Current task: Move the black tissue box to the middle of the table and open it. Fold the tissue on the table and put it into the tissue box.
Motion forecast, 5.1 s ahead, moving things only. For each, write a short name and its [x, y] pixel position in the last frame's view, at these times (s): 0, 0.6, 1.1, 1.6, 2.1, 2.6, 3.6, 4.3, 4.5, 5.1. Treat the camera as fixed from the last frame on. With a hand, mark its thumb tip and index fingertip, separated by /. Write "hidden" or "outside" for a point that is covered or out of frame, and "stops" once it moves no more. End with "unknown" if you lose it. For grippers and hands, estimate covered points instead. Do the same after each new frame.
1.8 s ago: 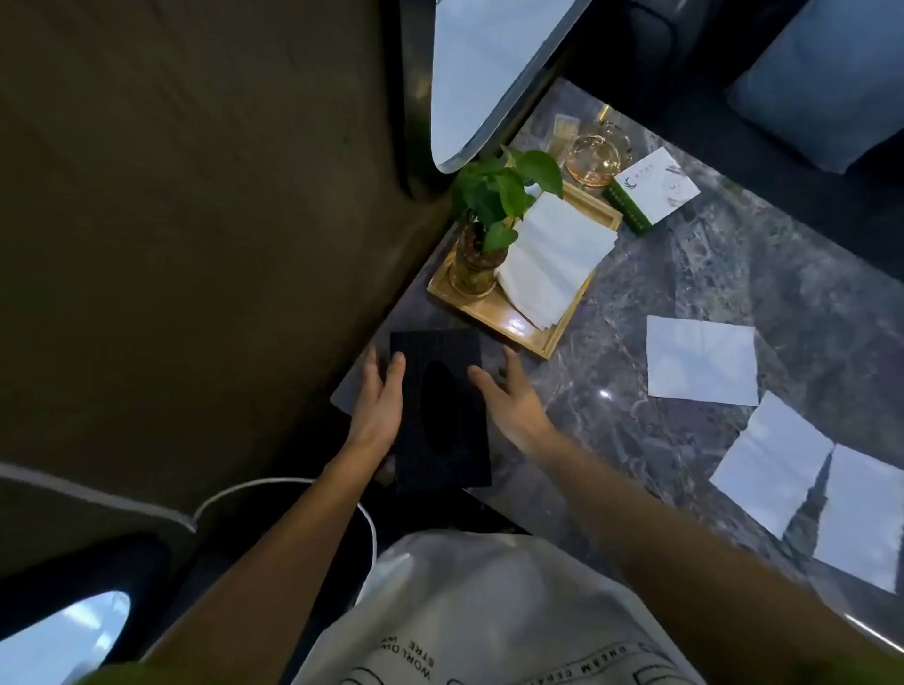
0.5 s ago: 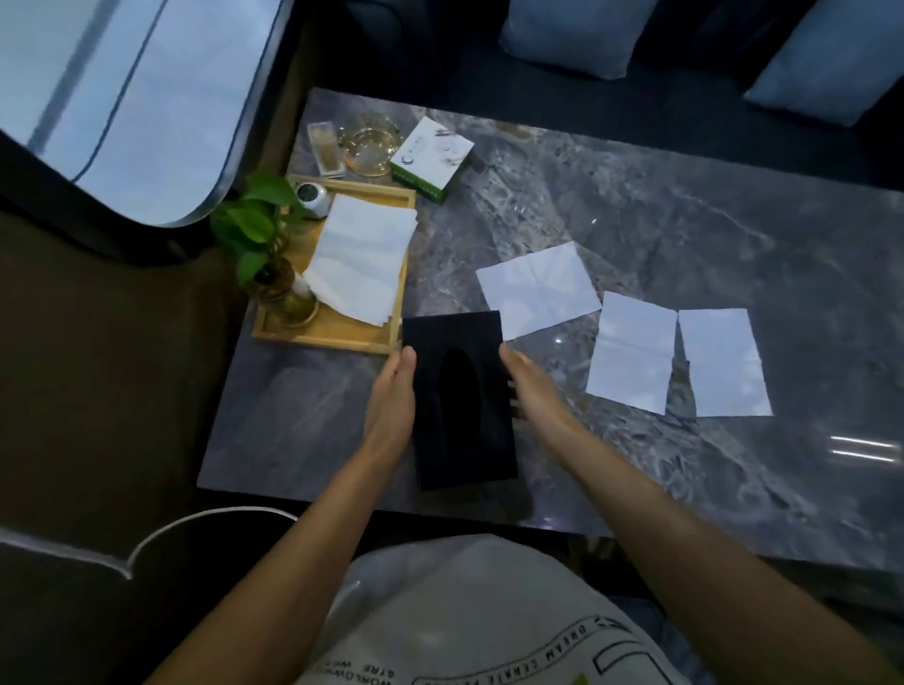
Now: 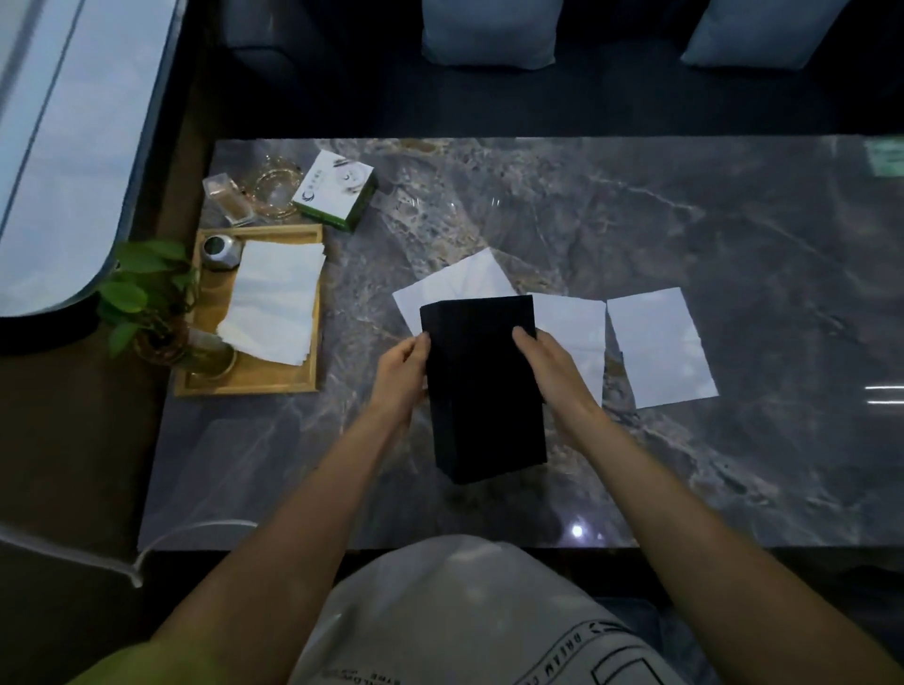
black tissue box: [484, 387] [471, 384] [452, 383] [445, 396] [438, 423] [440, 421] [424, 430] stops
left hand: [428, 337]/[444, 343] [421, 335]/[437, 344] [420, 342]/[435, 343] [414, 353]/[432, 351] [403, 385]/[422, 382] [388, 384]/[409, 390] [343, 386]/[367, 382] [339, 394]/[358, 406] [337, 393]/[349, 390] [408, 306]/[404, 288]
right hand: [513, 327]/[505, 330] [441, 373]/[504, 322] [457, 365]/[472, 335] [434, 389]/[462, 351] [428, 419]/[448, 377] [447, 416]/[453, 388] [500, 399]/[495, 387] [509, 413]/[501, 387] [507, 409]/[501, 385] [473, 328]/[499, 309]

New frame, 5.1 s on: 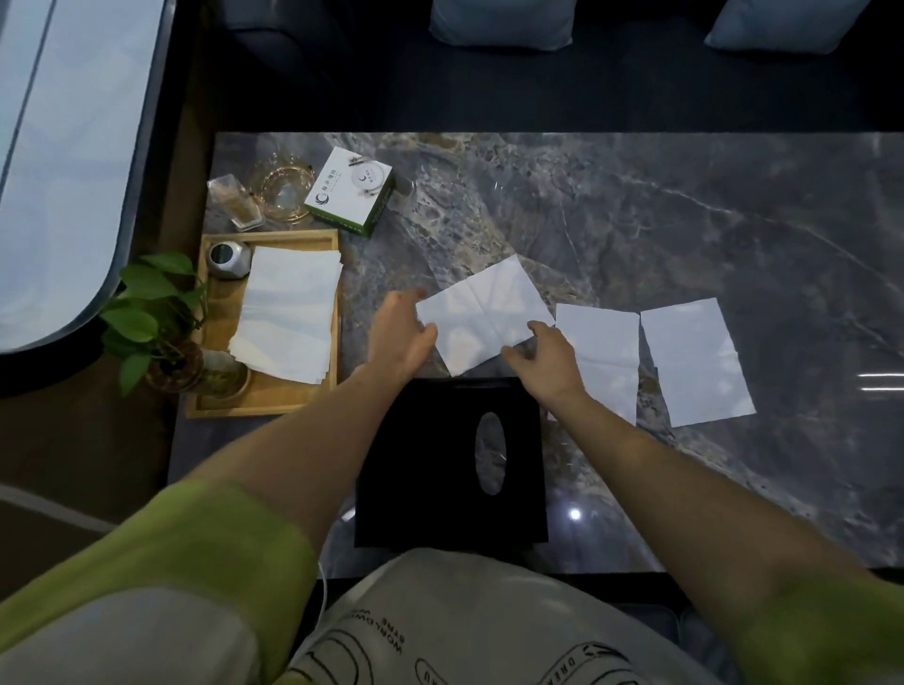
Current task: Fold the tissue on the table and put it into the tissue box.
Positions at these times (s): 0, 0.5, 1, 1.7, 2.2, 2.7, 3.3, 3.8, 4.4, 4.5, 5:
white tissue sheet: [483, 314] [482, 292] [487, 292] [487, 298] [487, 313] [489, 344] [500, 373] [487, 384] [487, 429] [488, 434] [482, 465]
left hand: [435, 323]/[428, 302] [457, 297]/[477, 280] [460, 299]/[474, 293] [466, 304]/[464, 300] [473, 297]/[457, 294] [466, 327]/[462, 302] [466, 353]/[466, 337] [462, 359]/[464, 352] [479, 402]/[470, 380] [472, 415]/[464, 393] [466, 444]/[457, 413]
right hand: [504, 346]/[529, 324] [485, 329]/[506, 313] [498, 334]/[507, 309] [514, 319]/[510, 318] [522, 321]/[517, 315] [527, 341]/[525, 333] [537, 354]/[534, 329] [508, 380]/[510, 369] [506, 419]/[501, 420] [509, 428]/[505, 424] [511, 456]/[507, 423]

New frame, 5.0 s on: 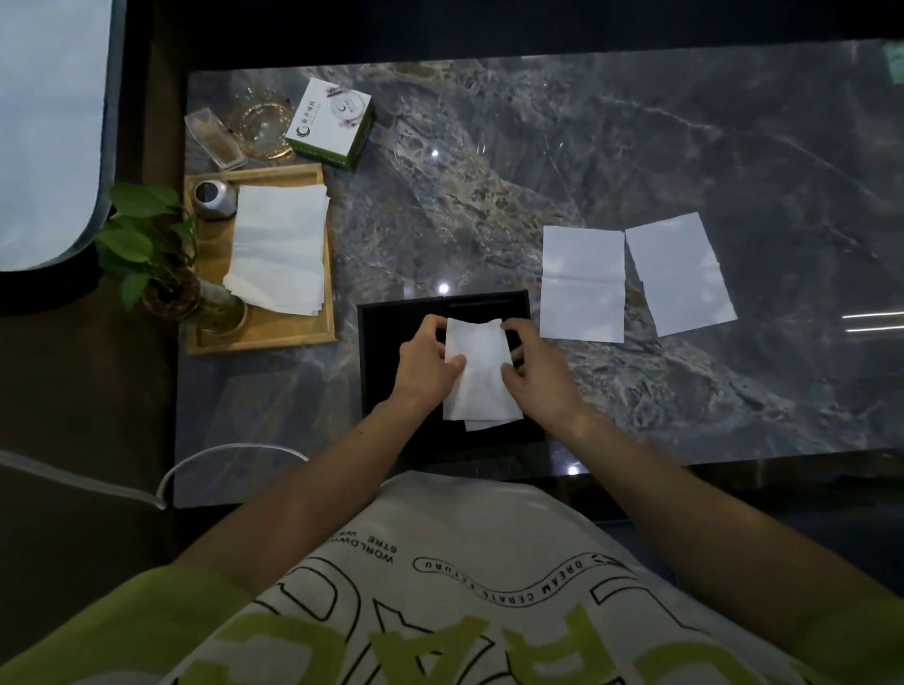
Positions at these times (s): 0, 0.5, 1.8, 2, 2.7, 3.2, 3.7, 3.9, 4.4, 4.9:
white tissue sheet: [582, 284] [582, 284] [582, 284] [582, 284] [581, 283] [571, 286] [582, 251] [589, 243] [579, 257] [527, 270]
left hand: [463, 355]/[452, 328] [468, 369]/[467, 342] [457, 420]/[455, 388] [482, 364]/[489, 341] [570, 269]/[546, 249] [560, 274]/[545, 269] [576, 241]/[577, 241] [575, 232]/[581, 231] [553, 239]/[554, 232] [489, 252]/[500, 237]
right hand: [506, 363]/[500, 333] [506, 371]/[497, 361] [520, 389]/[518, 374] [524, 366]/[514, 346] [617, 289]/[631, 290] [608, 283]/[617, 279] [611, 248]/[610, 253] [629, 237]/[620, 237] [630, 229]/[618, 224] [572, 253]/[569, 227]

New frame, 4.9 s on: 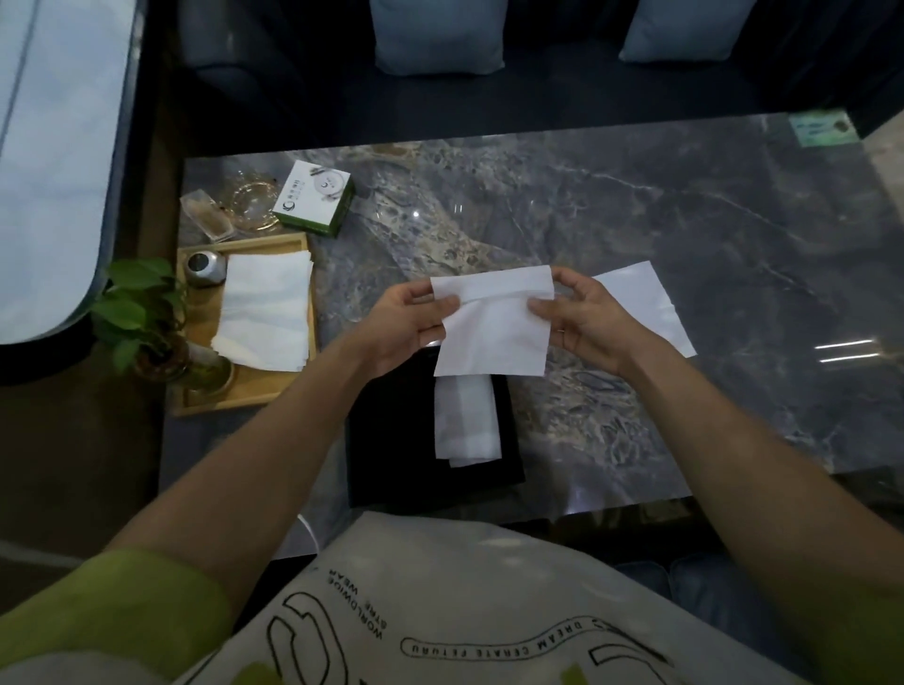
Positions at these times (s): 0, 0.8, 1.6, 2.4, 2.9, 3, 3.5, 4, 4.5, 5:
white tissue sheet: [493, 319] [440, 317] [430, 303] [427, 315] [437, 329] [435, 332] [452, 392] [458, 404] [458, 408] [461, 394]
left hand: [456, 305]/[465, 291] [389, 331]/[406, 311] [361, 305]/[391, 300] [396, 294]/[388, 273] [416, 326]/[415, 325] [417, 336]/[413, 330] [426, 392]/[417, 366] [441, 417]/[447, 407] [451, 426]/[447, 417] [455, 391]/[453, 379]
right hand: [529, 302]/[525, 280] [487, 306]/[463, 294] [480, 290]/[455, 275] [463, 287]/[449, 272] [453, 316]/[450, 291] [451, 331]/[448, 315] [466, 385]/[473, 367] [484, 403]/[475, 393] [491, 409]/[484, 402] [476, 388]/[479, 370]

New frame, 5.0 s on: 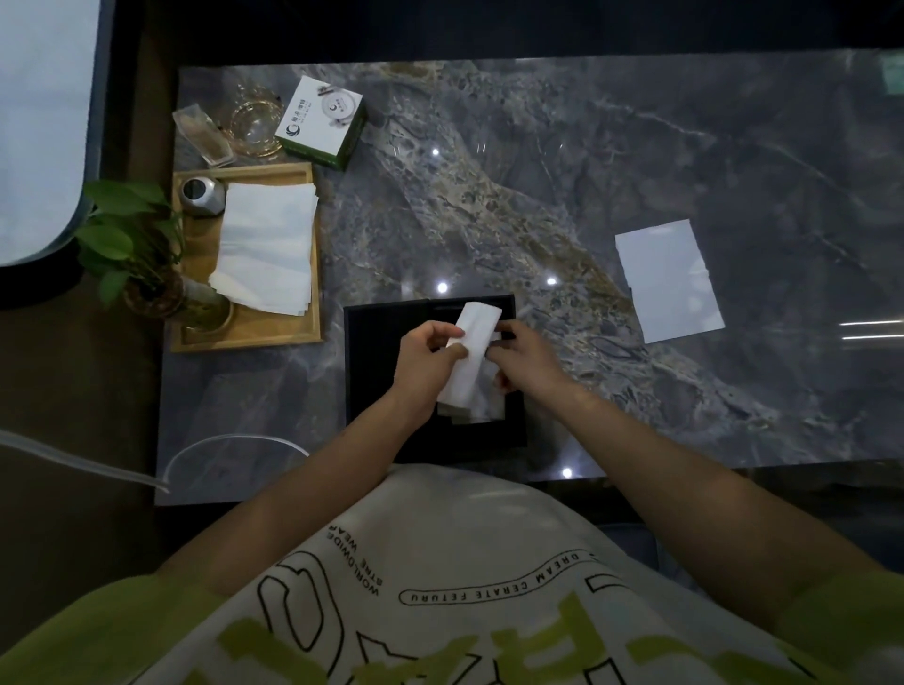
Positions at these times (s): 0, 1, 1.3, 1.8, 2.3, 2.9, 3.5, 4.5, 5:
white tissue sheet: [469, 354] [475, 378] stops
white tissue sheet: [670, 281] [670, 281] [670, 281] [670, 281] [670, 281] [670, 281] [664, 279] [671, 292] [631, 270]
left hand: [463, 351]/[462, 338] [458, 372]/[460, 353] [453, 373]/[458, 353] [462, 390]/[465, 372] [462, 389]/[470, 365] [613, 311]/[601, 272] [661, 292]/[648, 254] [659, 285]/[659, 283] [616, 277]/[618, 260]
right hand: [486, 349]/[491, 329] [497, 361]/[495, 352] [501, 355]/[490, 347] [502, 356]/[484, 338] [536, 352]/[526, 327] [655, 306]/[676, 275] [681, 295]/[689, 251] [691, 280]/[705, 267] [660, 265]/[644, 259]

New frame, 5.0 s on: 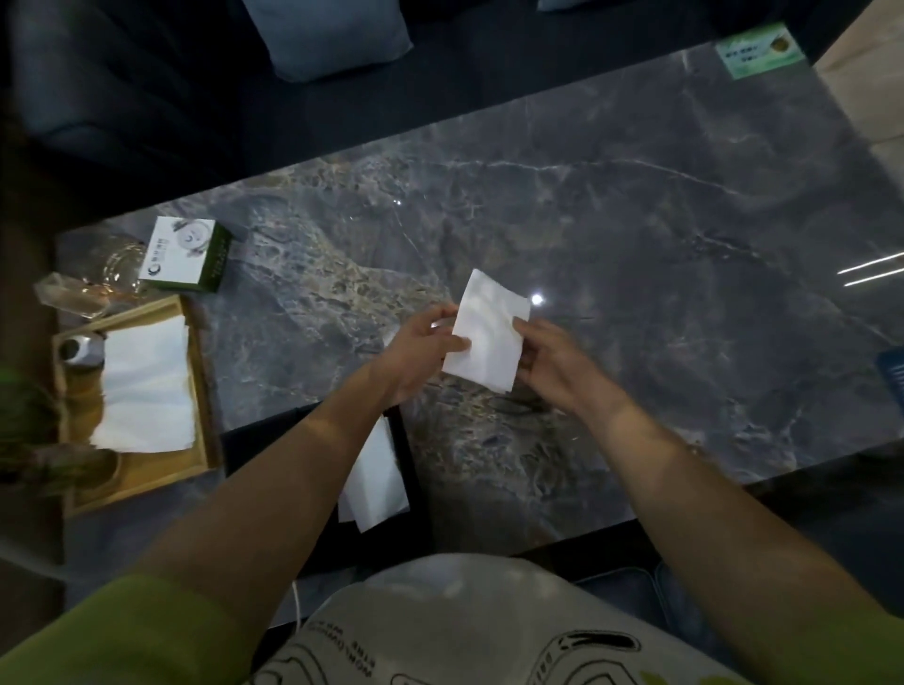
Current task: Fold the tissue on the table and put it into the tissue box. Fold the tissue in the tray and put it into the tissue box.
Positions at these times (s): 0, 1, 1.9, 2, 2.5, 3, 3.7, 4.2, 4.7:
white tissue sheet: [487, 331] [312, 360] [358, 467] [362, 468] stops
left hand: [468, 344]/[472, 324] [275, 375]/[276, 363] [325, 476]/[320, 466] [329, 477]/[333, 470] [258, 422]/[262, 422] [139, 411]/[127, 388] [118, 390]/[92, 369] [122, 385]/[80, 375] [112, 371]/[114, 367]
right hand: [510, 321]/[496, 317] [337, 364]/[332, 347] [369, 461]/[375, 436] [371, 461]/[377, 432] [332, 432]/[340, 401] [206, 385]/[209, 353] [148, 381]/[148, 354] [154, 371]/[180, 349] [172, 374]/[184, 371]

